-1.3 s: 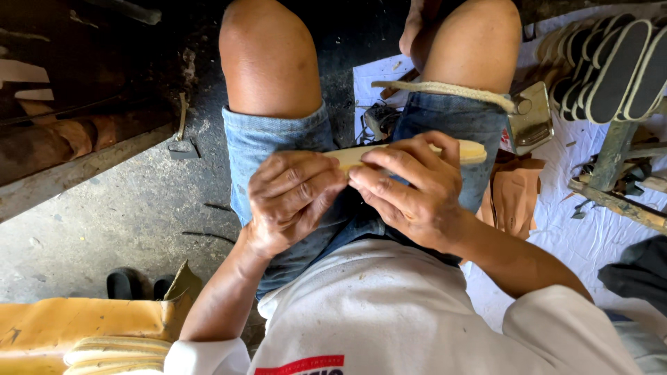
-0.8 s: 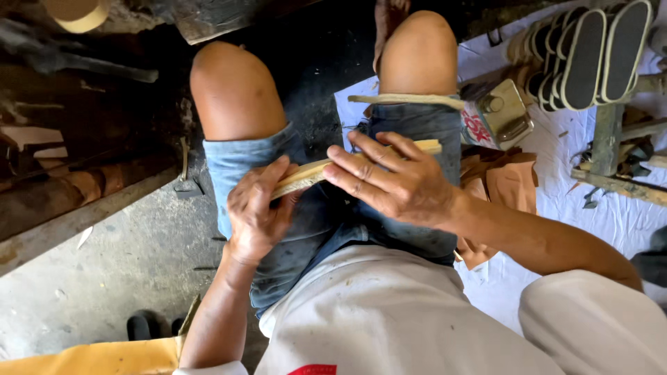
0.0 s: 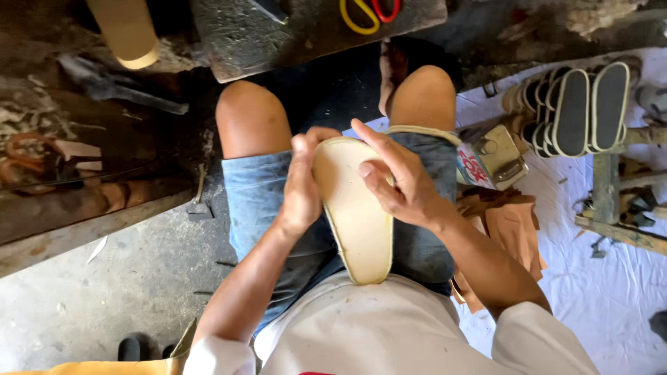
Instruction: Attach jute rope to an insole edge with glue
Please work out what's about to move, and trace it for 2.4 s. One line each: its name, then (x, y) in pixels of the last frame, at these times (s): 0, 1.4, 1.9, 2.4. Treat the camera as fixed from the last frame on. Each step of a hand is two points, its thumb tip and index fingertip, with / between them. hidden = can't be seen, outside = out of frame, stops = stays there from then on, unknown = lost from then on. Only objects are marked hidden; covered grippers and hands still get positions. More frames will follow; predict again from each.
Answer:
cream insole with jute rope edge: (356, 208) (347, 206) (383, 159) (380, 208)
left hand: (297, 139)/(351, 141) (309, 139)/(318, 154) (284, 140)/(298, 147) (394, 171)/(391, 164)
right hand: (365, 171)/(356, 125) (358, 205)/(372, 166) (466, 161)/(486, 134) (394, 137)/(378, 122)

